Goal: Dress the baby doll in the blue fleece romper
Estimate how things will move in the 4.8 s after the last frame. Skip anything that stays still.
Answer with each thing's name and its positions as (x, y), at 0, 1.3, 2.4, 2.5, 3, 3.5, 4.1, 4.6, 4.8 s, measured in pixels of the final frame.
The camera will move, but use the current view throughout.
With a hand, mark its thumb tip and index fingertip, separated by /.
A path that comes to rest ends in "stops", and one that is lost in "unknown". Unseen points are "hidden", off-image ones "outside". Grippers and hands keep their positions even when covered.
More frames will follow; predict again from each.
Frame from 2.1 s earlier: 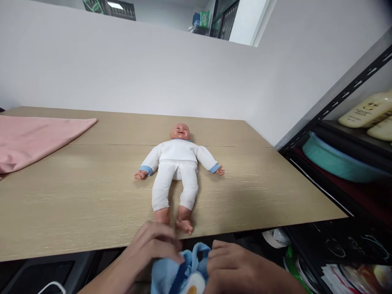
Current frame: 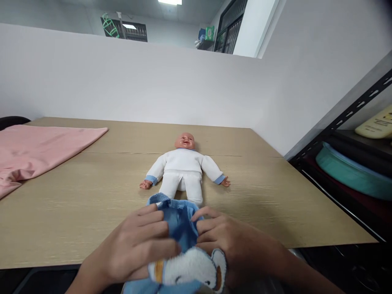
blue fleece romper: (181, 253) (171, 244) (170, 249) (170, 247) (177, 220) (184, 214) (192, 215) (193, 222) (195, 222)
left hand: (175, 268)/(174, 249) (137, 248)/(161, 225) (153, 238)/(158, 218) (153, 237)/(156, 216) (157, 212)/(162, 205) (156, 189)/(161, 188) (188, 199)/(186, 188) (189, 201)/(195, 199) (181, 229)/(194, 218)
right hand: (199, 288)/(197, 268) (178, 251)/(165, 235) (172, 243)/(159, 221) (173, 243)/(161, 220) (173, 215)/(167, 206) (197, 195)/(197, 194) (196, 210)/(189, 200) unknown

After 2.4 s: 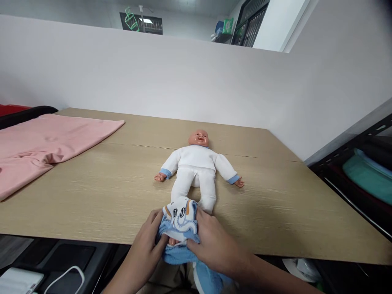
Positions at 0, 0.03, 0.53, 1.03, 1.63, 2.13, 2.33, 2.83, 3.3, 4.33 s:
blue fleece romper: (184, 241) (184, 239) (192, 215) (200, 210) (210, 211) (210, 218) (211, 219) (207, 212) (209, 207) (212, 217)
left hand: (167, 229)/(171, 211) (167, 228)/(170, 209) (173, 205)/(177, 199) (172, 182)/(176, 182) (206, 195)/(203, 184) (206, 198)/(211, 196) (199, 224)/(210, 215) (204, 206)/(199, 205) (212, 209)/(211, 207) (211, 214)/(221, 200)
right hand: (187, 236)/(175, 214) (188, 236)/(176, 213) (189, 210)/(183, 200) (215, 193)/(213, 192) (214, 207)/(206, 197) unknown

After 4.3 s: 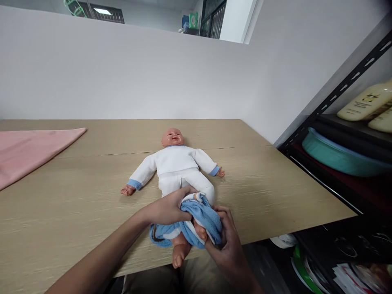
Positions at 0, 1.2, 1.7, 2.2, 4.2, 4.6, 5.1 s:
blue fleece romper: (194, 220) (187, 209) (185, 202) (181, 190) (180, 186) (181, 180) (180, 178)
left hand: (191, 218)/(202, 199) (170, 221)/(166, 215) (165, 204)/(165, 200) (161, 168)/(158, 173) unknown
right hand: (205, 230)/(207, 220) (198, 180)/(196, 181) (196, 176)/(194, 175) (192, 162)/(193, 162) (197, 162)/(200, 168) (204, 153)/(201, 156) (183, 140)/(184, 140)

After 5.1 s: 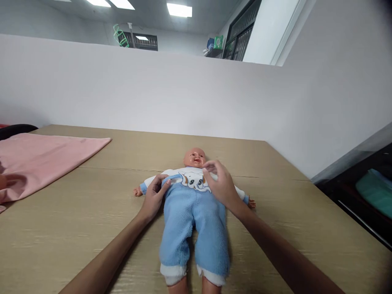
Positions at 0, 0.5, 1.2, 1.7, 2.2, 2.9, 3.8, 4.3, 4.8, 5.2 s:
baby doll in white outfit: (195, 198) (196, 195) (192, 196) (187, 197) (187, 199) (195, 195) (201, 196) (203, 197) (203, 200) (201, 202)
blue fleece romper: (195, 216) (194, 211) (190, 212) (181, 214) (182, 216) (194, 215) (205, 217) (208, 218) (206, 218) (206, 224)
left hand: (172, 181)/(171, 182) (169, 185)/(169, 183) (158, 187)/(159, 187) (152, 170)/(152, 172) (162, 166)/(161, 169) unknown
right hand: (203, 169)/(204, 168) (156, 182)/(151, 180) (175, 171)/(166, 166) (174, 178)/(167, 172) (170, 172)/(171, 174) (181, 166)/(184, 171) (194, 169)/(195, 170) (194, 170)/(198, 169) (222, 188)/(222, 192) (244, 205)/(244, 192)

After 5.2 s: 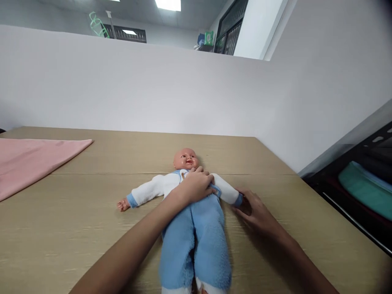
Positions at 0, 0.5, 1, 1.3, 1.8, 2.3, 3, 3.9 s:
left hand: (216, 192)/(214, 185) (221, 193)/(221, 190) (218, 176)/(215, 174) (213, 172)/(212, 173) (208, 171)/(209, 171) (200, 170)/(206, 169) (213, 185)/(211, 178) (166, 197)/(165, 206)
right hand: (234, 205)/(234, 190) (215, 190)/(221, 180) (218, 187)/(216, 187) (218, 178)/(219, 182) (213, 171)/(213, 176) unknown

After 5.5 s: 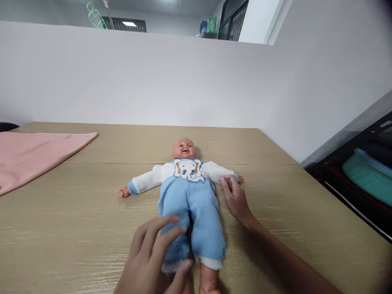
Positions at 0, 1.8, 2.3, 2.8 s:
baby doll in white outfit: (188, 190) (150, 175) (140, 170) (142, 174)
blue fleece romper: (190, 208) (139, 196) (131, 188) (129, 188)
left hand: (180, 256)/(184, 234) (128, 151)/(136, 145) unknown
right hand: (222, 179)/(220, 183) (160, 177)/(167, 162) (157, 158)/(158, 159) (149, 167)/(156, 163)

